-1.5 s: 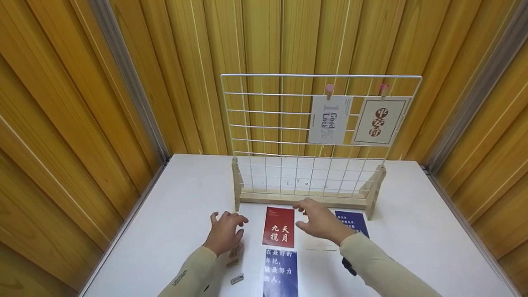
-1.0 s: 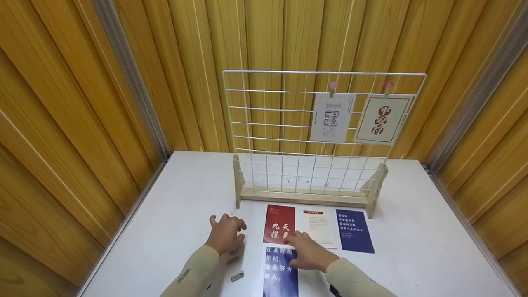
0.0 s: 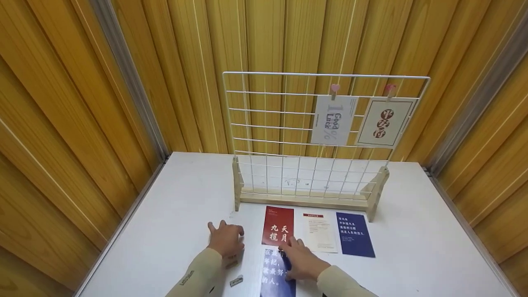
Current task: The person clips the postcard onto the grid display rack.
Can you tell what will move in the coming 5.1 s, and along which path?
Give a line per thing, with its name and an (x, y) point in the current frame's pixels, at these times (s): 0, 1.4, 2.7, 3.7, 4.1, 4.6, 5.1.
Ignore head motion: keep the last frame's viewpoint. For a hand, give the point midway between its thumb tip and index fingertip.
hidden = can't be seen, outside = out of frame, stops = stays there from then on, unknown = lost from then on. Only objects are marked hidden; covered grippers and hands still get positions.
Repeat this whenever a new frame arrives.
navy postcard with large white characters: (278, 274) (277, 274) (278, 268) (279, 235) (281, 207) (284, 184) (284, 164)
wooden clip with pink heart: (240, 239) hidden hidden hidden (239, 230) stops
left hand: (248, 243) (245, 245) (247, 240) (249, 234) stops
right hand: (284, 267) (287, 266) (291, 251) (290, 223) (293, 197) (297, 174) (297, 155)

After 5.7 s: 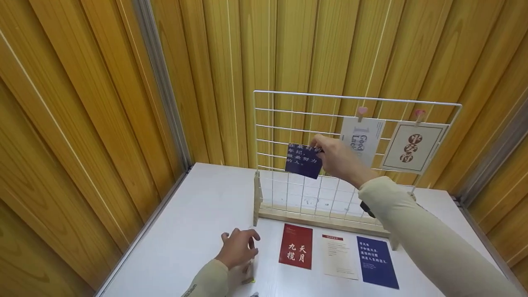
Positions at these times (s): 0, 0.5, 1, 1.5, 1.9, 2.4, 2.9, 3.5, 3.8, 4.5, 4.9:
navy postcard with large white characters: (304, 161) (308, 145) (307, 140) (304, 140) stops
wooden clip with pink heart: (252, 243) (253, 243) (255, 239) (260, 220) (268, 199) (276, 164) (282, 137) (291, 116) hidden hidden hidden
left hand: (263, 249) (266, 249) (268, 244) (274, 224) (282, 203) (288, 168) (293, 142) (302, 116) (308, 105) stops
right hand: (318, 154) (321, 137) (324, 127) (320, 127) (318, 123) stops

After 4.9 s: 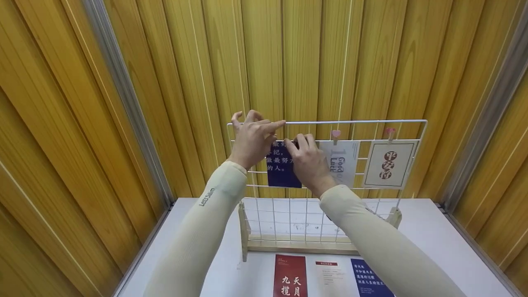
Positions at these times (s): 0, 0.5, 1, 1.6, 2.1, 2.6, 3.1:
left hand: (285, 131) (283, 130) (283, 129) (283, 133) (279, 142) (276, 154) (271, 172)
right hand: (296, 148) (296, 148) (296, 148) (295, 151) (296, 155) (305, 161) (329, 178)

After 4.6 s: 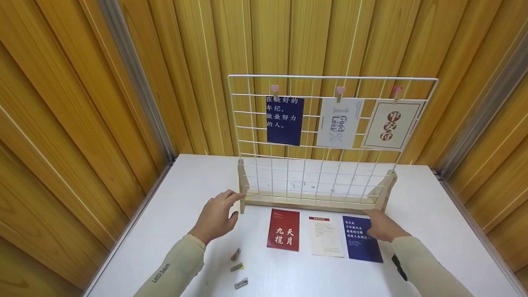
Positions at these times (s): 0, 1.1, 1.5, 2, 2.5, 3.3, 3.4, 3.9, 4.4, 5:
navy postcard with small white text: (362, 238) (362, 239) (362, 239) (362, 247) (363, 249) (362, 238) (362, 235) (362, 222) (361, 201) (359, 185)
cream postcard with red header: (326, 235) (326, 235) (326, 235) (326, 235) (326, 235) (326, 235) (326, 235) (316, 228) stops
left hand: (247, 206) (242, 259) (242, 259) (242, 257) (241, 256) (243, 247) (243, 246) (245, 247) stops
right hand: (371, 225) (366, 237) (364, 241) (365, 242) (371, 242) (373, 222) (374, 219) (378, 214) (379, 196) (377, 184)

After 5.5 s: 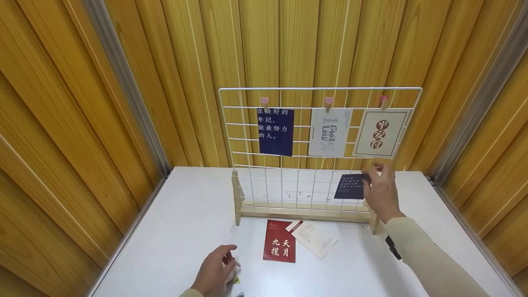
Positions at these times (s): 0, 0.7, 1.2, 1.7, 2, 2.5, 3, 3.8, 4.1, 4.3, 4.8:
small wooden clip: (235, 264) (249, 245) (280, 216) (314, 190) (323, 179) (335, 174) hidden hidden hidden hidden (350, 168)
left hand: (240, 258) (256, 241) (291, 213) (324, 189) (333, 179) (343, 173) (356, 168) (364, 165) (359, 166) (355, 170) (349, 180)

